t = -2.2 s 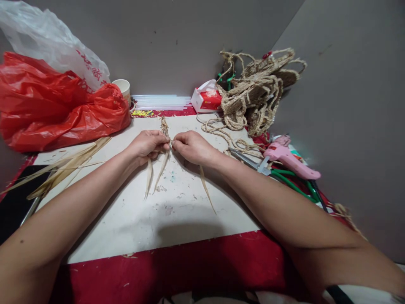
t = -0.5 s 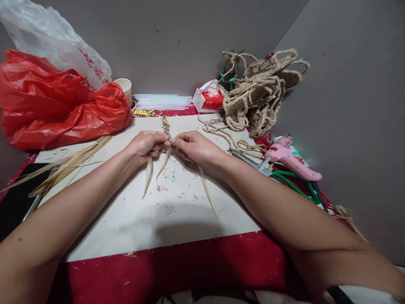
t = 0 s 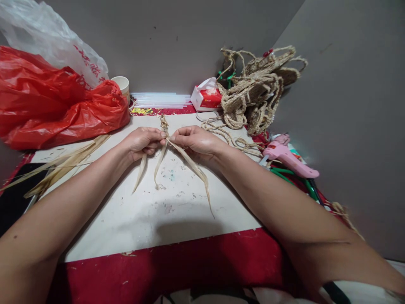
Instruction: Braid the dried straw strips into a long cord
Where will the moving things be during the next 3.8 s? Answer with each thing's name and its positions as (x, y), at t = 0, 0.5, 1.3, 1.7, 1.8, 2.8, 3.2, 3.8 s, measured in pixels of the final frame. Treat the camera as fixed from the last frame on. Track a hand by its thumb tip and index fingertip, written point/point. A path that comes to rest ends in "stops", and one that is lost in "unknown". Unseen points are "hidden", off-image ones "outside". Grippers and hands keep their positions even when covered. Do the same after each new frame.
right hand: (170, 139)/(174, 142) (175, 142)/(174, 145) (172, 141)/(175, 144) (172, 141)/(175, 147) (170, 143)/(172, 149) (177, 120)/(176, 129) (169, 131)/(168, 139) (165, 139)/(169, 145)

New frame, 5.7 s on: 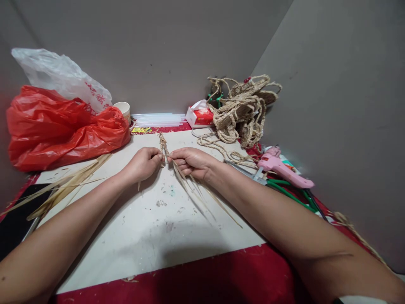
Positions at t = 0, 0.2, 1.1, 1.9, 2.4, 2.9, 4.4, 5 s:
braided straw cord: (165, 150) (168, 148) (171, 143) (166, 144) (164, 147) stops
left hand: (165, 157)/(165, 164) (157, 156)/(157, 162) (180, 173)/(182, 173) (132, 169)/(134, 166) (161, 159)/(155, 162) (166, 158)/(166, 156) (168, 154)/(165, 153) (163, 151)/(165, 158)
right hand: (168, 159)/(171, 160) (173, 150)/(179, 149) (176, 140)/(185, 137) (172, 147)/(180, 145) (170, 152)/(175, 151) (169, 153)/(175, 153) (171, 155)/(174, 155) (171, 154)/(170, 154)

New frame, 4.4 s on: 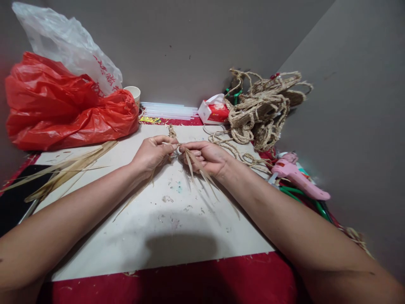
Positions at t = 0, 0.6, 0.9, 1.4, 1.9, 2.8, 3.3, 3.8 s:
left hand: (180, 146)/(177, 145) (176, 142)/(177, 150) (177, 148)/(175, 146) (179, 151)/(175, 154) (175, 150)/(174, 157) (180, 151)/(177, 157) (176, 155)/(175, 161) (181, 153)/(175, 157)
right hand: (181, 148)/(186, 148) (181, 147)/(182, 148) (182, 148)/(186, 149) (180, 149)/(184, 150) (180, 151)/(185, 151) (177, 155)/(183, 162) (182, 157)/(185, 164) (176, 166)/(178, 173)

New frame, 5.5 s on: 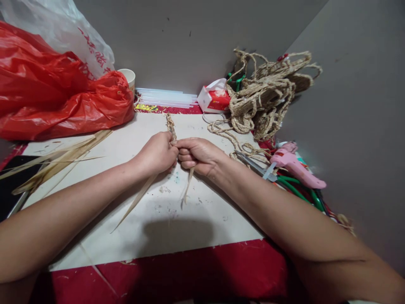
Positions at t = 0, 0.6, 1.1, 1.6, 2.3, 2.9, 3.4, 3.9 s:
right hand: (173, 146)/(183, 147) (174, 146)/(176, 147) (175, 149)/(176, 156) (177, 144)/(176, 149) unknown

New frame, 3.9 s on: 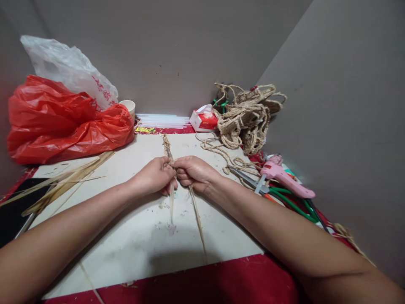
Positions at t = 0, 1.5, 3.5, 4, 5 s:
braided straw cord: (169, 153) (166, 152) hidden (161, 159) (166, 155)
loose dried straw strip: hidden hidden (69, 185) (94, 164) (172, 232)
left hand: (175, 170)/(178, 171) (171, 164)/(167, 172) unknown
right hand: (170, 166)/(179, 168) (171, 168)/(175, 173) (93, 170)/(93, 169) (98, 125)/(95, 120) (164, 185)/(171, 183)

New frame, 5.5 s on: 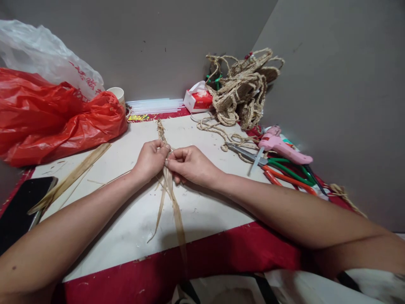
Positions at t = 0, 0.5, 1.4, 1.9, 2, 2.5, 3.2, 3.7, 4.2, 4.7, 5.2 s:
loose dried straw strip: (177, 214) (187, 189) (184, 194) stops
right hand: (166, 165)/(173, 173) (183, 136)/(185, 142) outside (187, 136)/(185, 136) (176, 143)/(176, 149) (167, 148)/(177, 151) (169, 152)/(174, 152) (168, 151)/(170, 154) (170, 154)/(170, 162) (176, 153)/(177, 162) (187, 164)/(180, 156)

